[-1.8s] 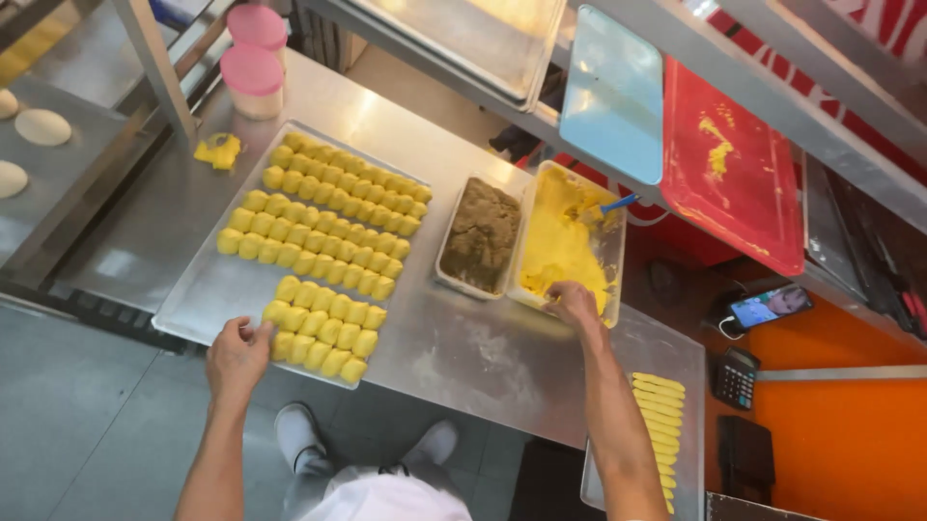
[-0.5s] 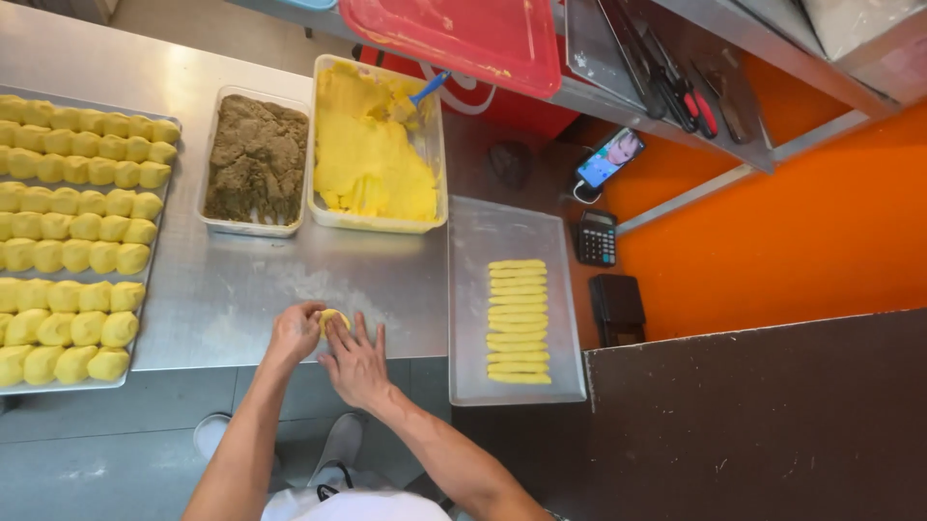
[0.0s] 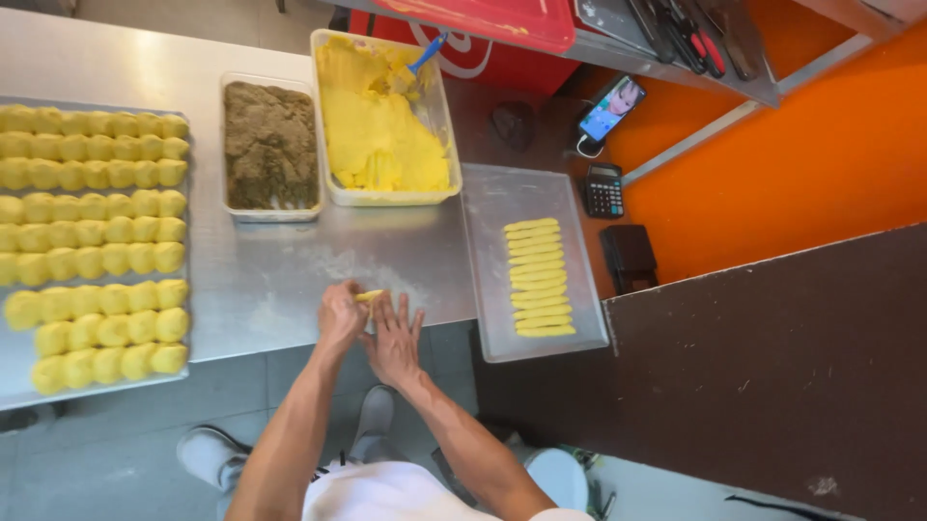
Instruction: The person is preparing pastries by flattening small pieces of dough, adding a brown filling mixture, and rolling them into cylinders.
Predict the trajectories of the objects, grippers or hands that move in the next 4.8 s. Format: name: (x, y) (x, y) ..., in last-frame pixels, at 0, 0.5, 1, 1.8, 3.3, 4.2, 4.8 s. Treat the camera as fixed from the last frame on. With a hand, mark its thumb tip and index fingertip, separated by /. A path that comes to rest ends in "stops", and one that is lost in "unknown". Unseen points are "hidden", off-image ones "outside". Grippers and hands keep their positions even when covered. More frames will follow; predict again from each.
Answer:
yellow dough piece: (369, 297) (354, 302) (350, 300) (333, 306) stops
left hand: (364, 303)/(362, 296) (332, 306)/(333, 298) (347, 304)/(341, 294) (295, 303)/(286, 280) (308, 275)/(283, 275) (298, 262)/(268, 233) (285, 258)/(264, 235)
right hand: (360, 338)/(374, 303) (347, 327)/(366, 296) (351, 337)/(356, 302) (295, 358)/(294, 321) (330, 272)/(349, 249) (298, 229)/(278, 219) (300, 223)/(278, 209)

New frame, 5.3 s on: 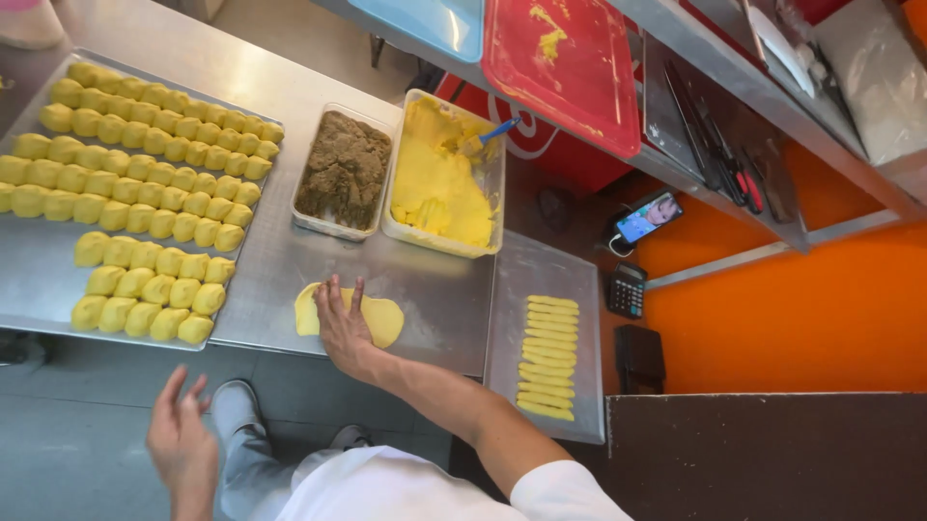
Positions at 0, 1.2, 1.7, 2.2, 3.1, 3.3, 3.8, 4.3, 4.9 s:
yellow dough piece: (349, 316) (347, 310) (344, 314) (344, 314) (346, 301) (349, 299) (335, 284) (362, 308) (368, 312)
left hand: (186, 397)/(181, 372) (221, 234)/(242, 227) (221, 248)/(239, 237) (208, 300)/(219, 291) (151, 293)/(173, 287) (166, 289)/(187, 284) (300, 291)/(303, 275) (330, 302)/(305, 280) (341, 319)/(318, 289)
right hand: (334, 325)/(318, 291) (336, 318)/(371, 300) (368, 248)/(361, 239) (354, 252)/(359, 231) (299, 311)/(341, 296) (282, 309)/(323, 295) (361, 310)/(409, 290) (390, 366)/(394, 332) (370, 285)/(386, 246)

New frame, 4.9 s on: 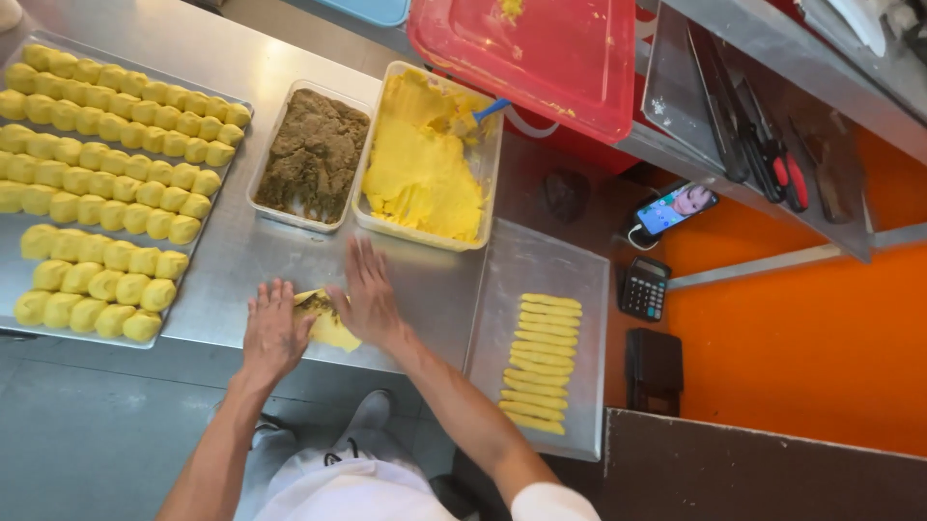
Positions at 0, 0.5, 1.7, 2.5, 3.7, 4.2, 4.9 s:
yellow dough piece: (324, 318) (336, 325) (333, 359) (548, 283) stops
yellow dough piece: (33, 307) (33, 307) hidden hidden hidden hidden (347, 314)
left hand: (311, 319)/(288, 286) (322, 331)/(296, 291) (324, 380)/(321, 352) (519, 285)/(522, 276) unknown
right hand: (330, 289)/(347, 246) (378, 305)/(386, 274) (375, 359)/(356, 327) (560, 291)/(563, 279) (423, 252)/(426, 252) (420, 242)/(437, 228) (447, 264)/(418, 258)

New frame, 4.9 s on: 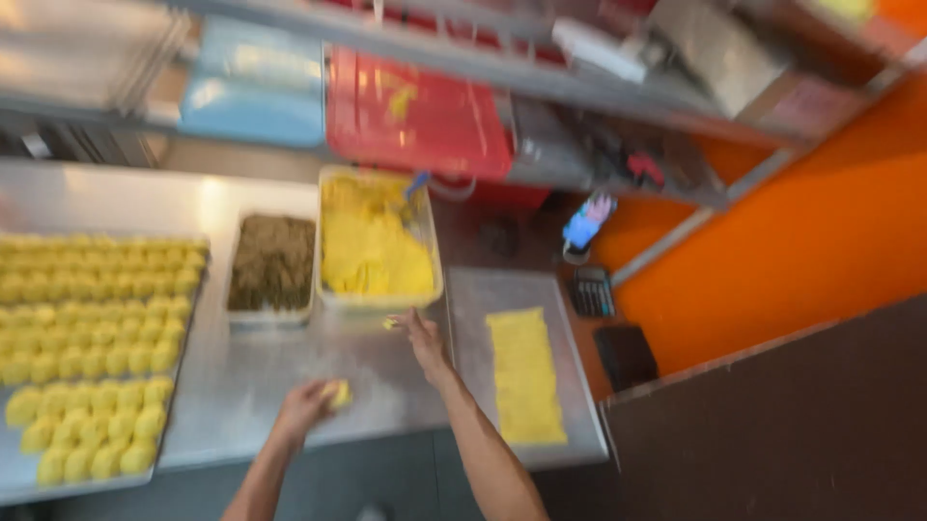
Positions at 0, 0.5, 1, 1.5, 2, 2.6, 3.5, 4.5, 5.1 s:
yellow dough piece: (338, 394) (341, 391) (343, 400) (330, 394) (289, 395) (319, 393) (309, 397) stops
left hand: (334, 386)/(341, 384) (332, 385)/(336, 383) (325, 391)/(330, 388) (323, 399)/(325, 388) (223, 408)/(225, 388) (301, 405)/(291, 385) (265, 407)/(276, 383) (286, 359)/(261, 362) (275, 355)/(246, 331)
right hand: (414, 310)/(388, 317) (323, 423)/(329, 397) (332, 431)/(338, 401) (318, 422)/(341, 391) (225, 444)/(230, 407) (326, 424)/(344, 391) (241, 460)/(243, 431) (322, 362)/(340, 340) (261, 342)/(262, 307)

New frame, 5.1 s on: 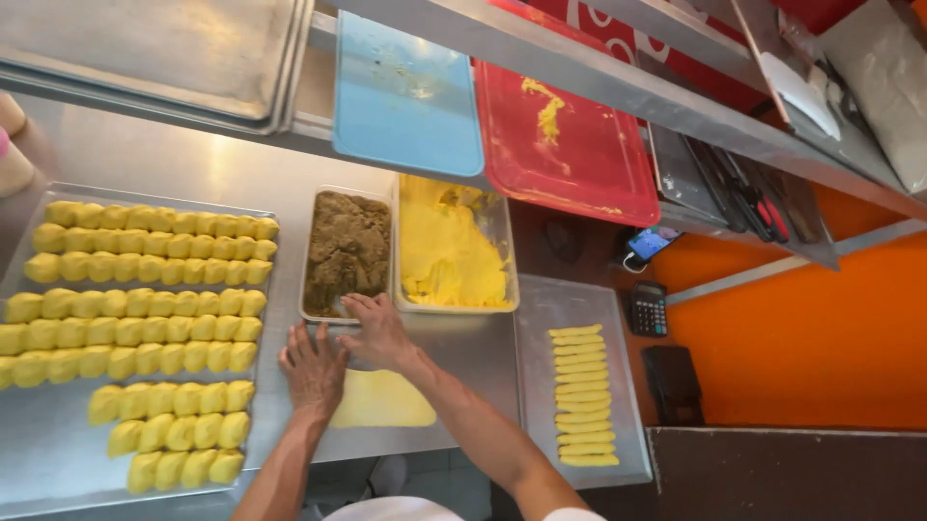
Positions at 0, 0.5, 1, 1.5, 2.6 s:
left hand: (348, 349)/(323, 325) (353, 344)/(327, 322) (331, 337)/(327, 323) (289, 358)/(299, 346) (275, 363)/(284, 360)
right hand: (339, 339)/(340, 301) (348, 313)/(334, 304) (377, 358)/(358, 337) (359, 415)/(345, 383) (388, 426)/(404, 401)

